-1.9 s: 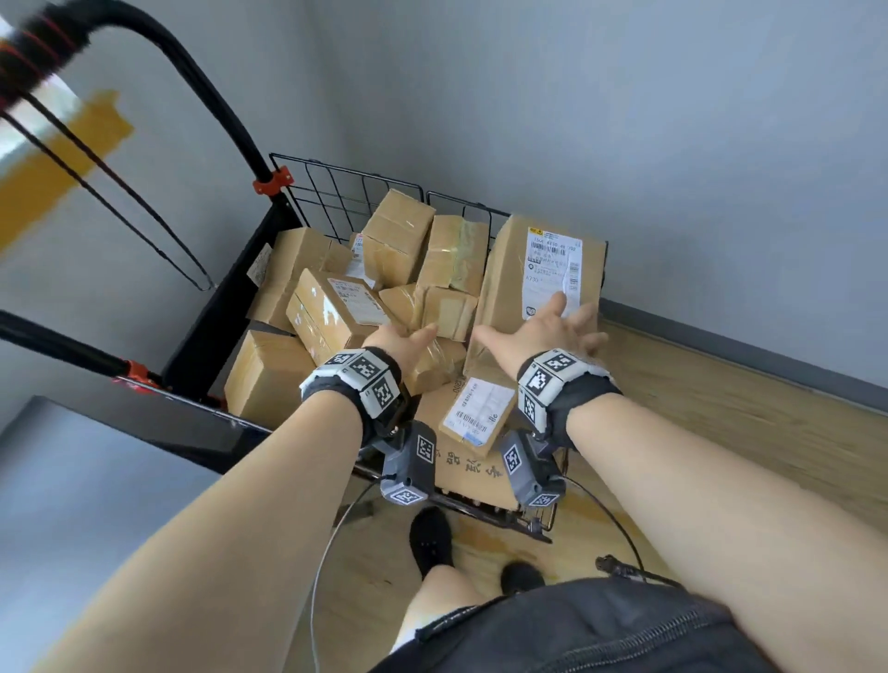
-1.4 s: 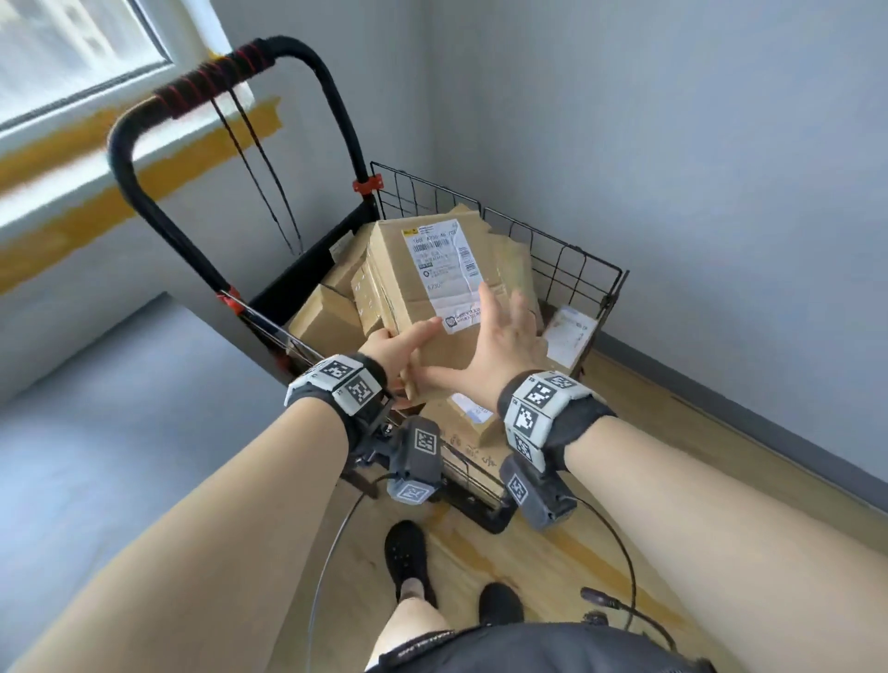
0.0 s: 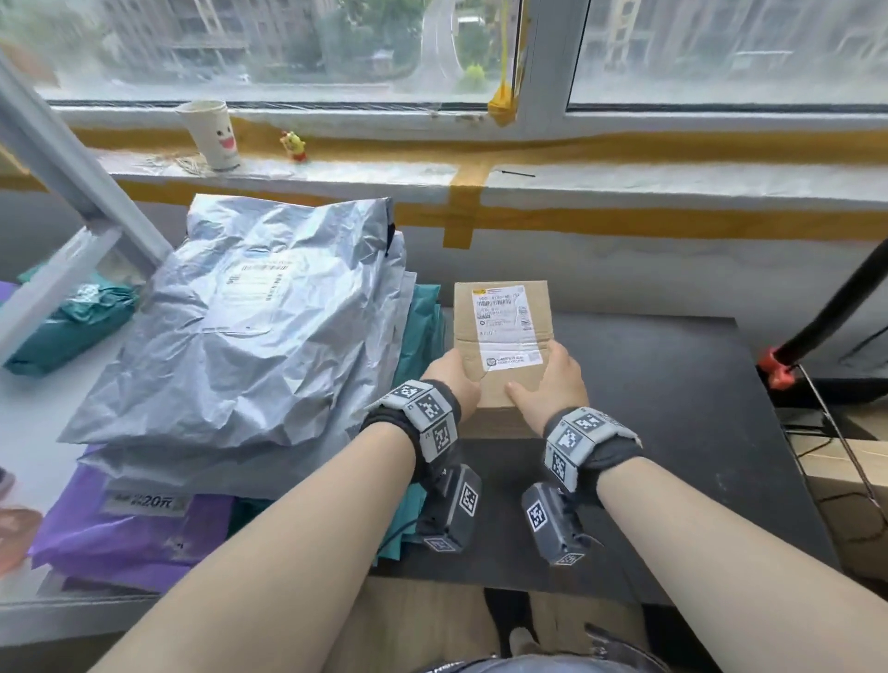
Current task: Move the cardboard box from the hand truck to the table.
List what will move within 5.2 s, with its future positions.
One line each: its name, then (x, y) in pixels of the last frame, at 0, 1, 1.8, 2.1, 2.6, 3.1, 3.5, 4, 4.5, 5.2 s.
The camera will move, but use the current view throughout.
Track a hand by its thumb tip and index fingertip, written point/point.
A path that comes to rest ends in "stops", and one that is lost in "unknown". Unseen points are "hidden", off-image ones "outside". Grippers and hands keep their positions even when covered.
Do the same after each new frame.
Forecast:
cardboard box with yellow-cornered white label: (502, 344) (472, 320) (459, 314) stops
cardboard box with red-marked white label: outside outside outside outside outside outside outside outside outside (648, 362)
left hand: (477, 381)/(472, 363) (454, 386)/(443, 344) (579, 439)/(598, 405) (763, 502)/(781, 467) outside outside outside outside outside (622, 406)/(593, 385)
right hand: (506, 381)/(538, 346) (486, 354)/(516, 315) (662, 463)/(701, 441) (849, 542)/outside outside outside outside outside outside (693, 396)/(708, 388)

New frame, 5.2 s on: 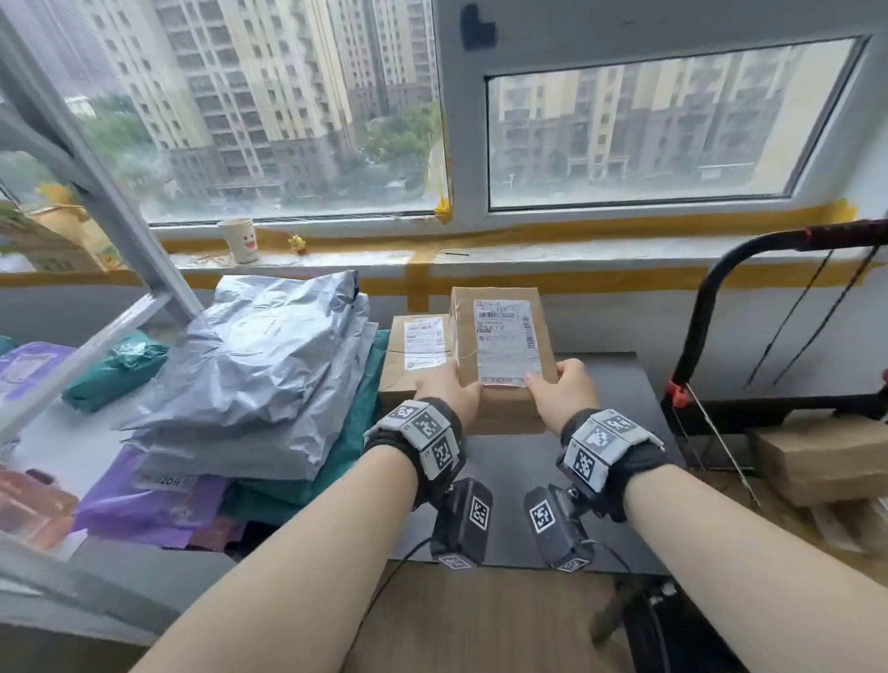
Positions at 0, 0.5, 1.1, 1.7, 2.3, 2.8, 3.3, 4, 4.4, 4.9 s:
cardboard box with red-marked white label: (502, 352) (448, 328) (483, 310) (490, 370) stops
left hand: (480, 378)/(470, 371) (408, 337)/(407, 341) (447, 314)/(447, 309) (445, 395)/(430, 368) (438, 396)/(430, 370) (436, 399)/(429, 371) (453, 389)/(447, 365) (740, 496)/(750, 452) outside outside
right hand: (528, 370)/(548, 370) (461, 333)/(477, 335) (499, 306)/(516, 314) (508, 374)/(525, 346) (505, 369)/(518, 344) (502, 370)/(517, 344) (506, 380)/(528, 360) (809, 542)/(831, 533) outside outside

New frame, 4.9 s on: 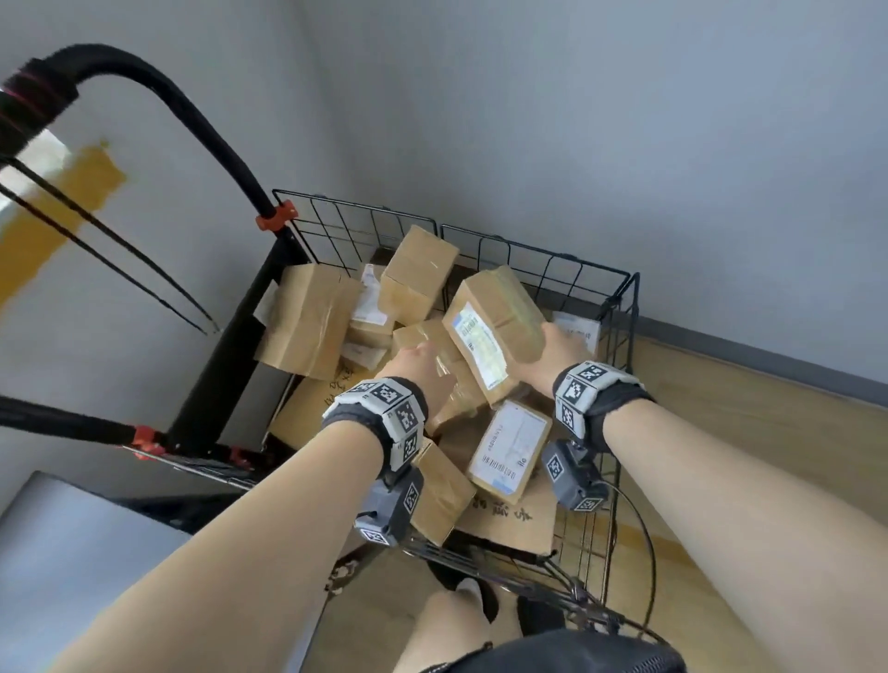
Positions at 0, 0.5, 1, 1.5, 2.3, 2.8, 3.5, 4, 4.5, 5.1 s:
taped cardboard box with yellowish label: (497, 330) (497, 334) (479, 322) (269, 457) (49, 624) outside outside outside outside outside
left hand: (451, 370)/(433, 342) (450, 367)/(437, 342) (486, 379)/(456, 392) (320, 572)/(270, 592) outside outside outside outside outside outside
right hand: (498, 368)/(529, 342) (501, 373)/(540, 332) (528, 357)/(538, 325) (343, 521)/(331, 460) outside/(56, 606) outside outside outside outside outside/(133, 587)

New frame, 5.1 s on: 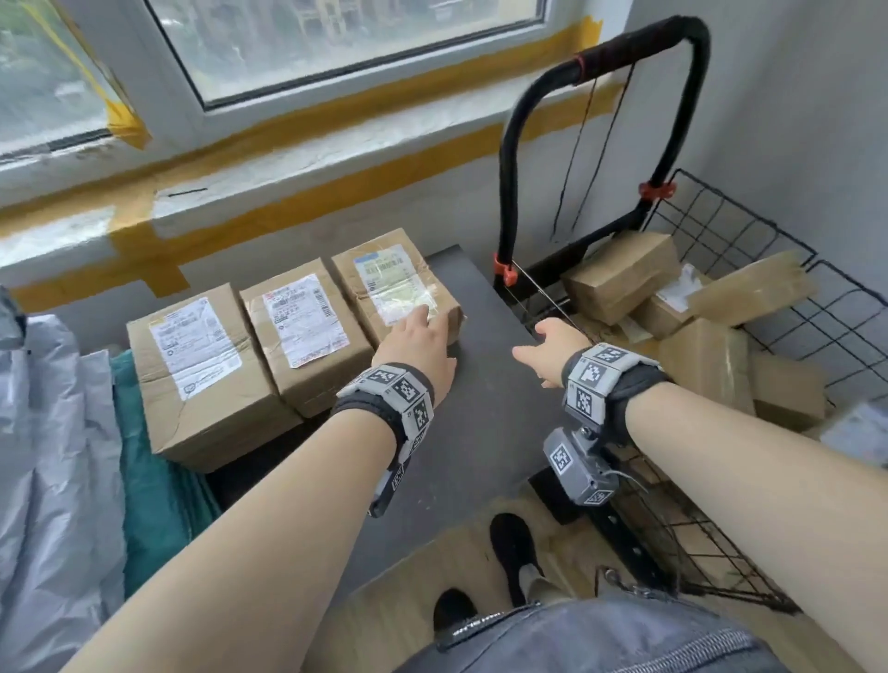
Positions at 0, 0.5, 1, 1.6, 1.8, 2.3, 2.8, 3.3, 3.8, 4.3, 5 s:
larger dented cardboard box with white label: (622, 275) (622, 275) (622, 275) (622, 275) (622, 275) (622, 273) (647, 276) (702, 254) (747, 206) (654, 246) (509, 254)
left hand: (454, 352)/(442, 317) (619, 368)/(620, 352) (819, 361)/(802, 335) (705, 263)/(691, 255) (652, 256)/(638, 250) (606, 281)/(589, 276) (629, 255)/(584, 255) (764, 240)/(661, 246) (778, 316)/(711, 194) (708, 376)/(693, 271) (492, 309)/(442, 328)
right hand: (511, 349)/(533, 329) (698, 396)/(705, 404) outside (767, 278)/(762, 291) (690, 262)/(703, 272) (626, 261)/(662, 288) (662, 265)/(672, 299) (765, 270)/(751, 284) (846, 205)/(732, 246) (723, 255)/(688, 273) (549, 298)/(533, 302)

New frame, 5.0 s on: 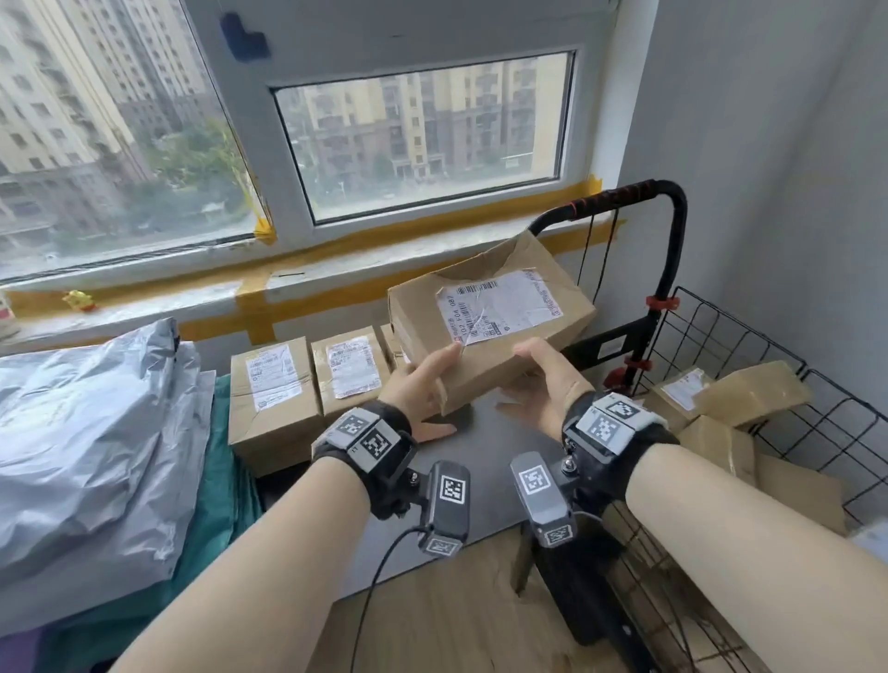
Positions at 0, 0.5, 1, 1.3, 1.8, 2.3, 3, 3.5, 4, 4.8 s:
larger dented cardboard box with white label: (490, 319) (474, 346) (518, 328) (503, 354) (505, 358) (486, 341) (497, 334) stops
left hand: (464, 344)/(440, 366) (462, 392)/(436, 299) (465, 337)/(453, 318) (450, 391)/(440, 372) (438, 395)/(435, 380) (436, 397)/(436, 380) (450, 393)/(438, 382) (461, 389)/(445, 371) (566, 412)/(557, 396) (742, 455)/(718, 448)
right hand: (505, 343)/(505, 353) (509, 388)/(509, 291) (532, 306)/(543, 293) (516, 327)/(534, 323) (535, 392)/(501, 349) (524, 365)/(486, 338) (518, 376)/(487, 344) (510, 386)/(489, 346) (642, 442)/(643, 391) (854, 507)/(857, 478)

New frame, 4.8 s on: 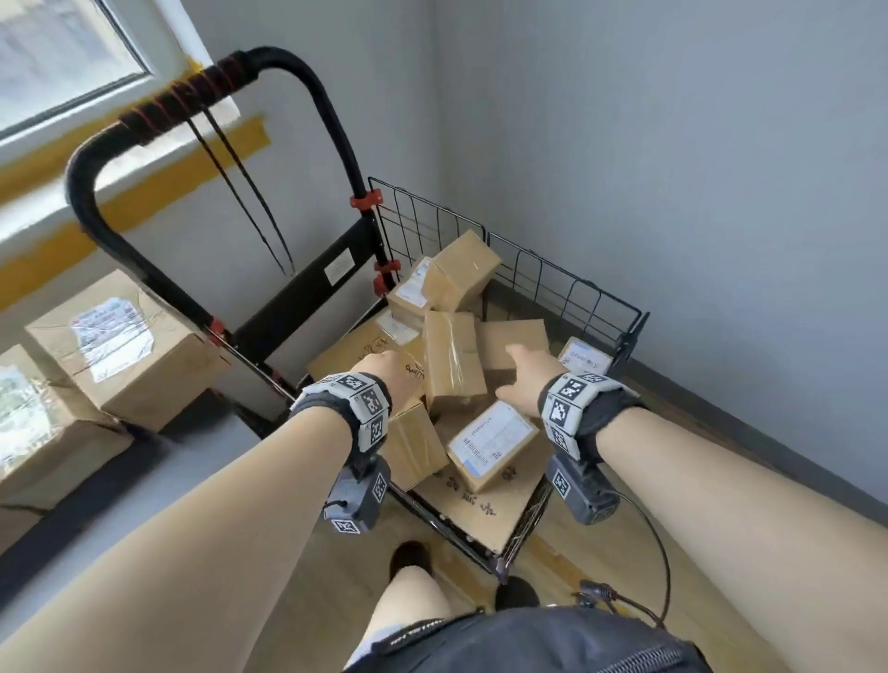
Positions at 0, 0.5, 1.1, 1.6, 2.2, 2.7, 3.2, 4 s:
cardboard box with blue-marked white label: (411, 444) (404, 438) (403, 447) (409, 443) (362, 343) (239, 386) outside outside
right hand: (499, 386)/(507, 350) (402, 399)/(422, 396) (410, 400)/(407, 397) (420, 403)/(409, 394) (401, 337)/(376, 324) (271, 381)/(277, 358) outside outside

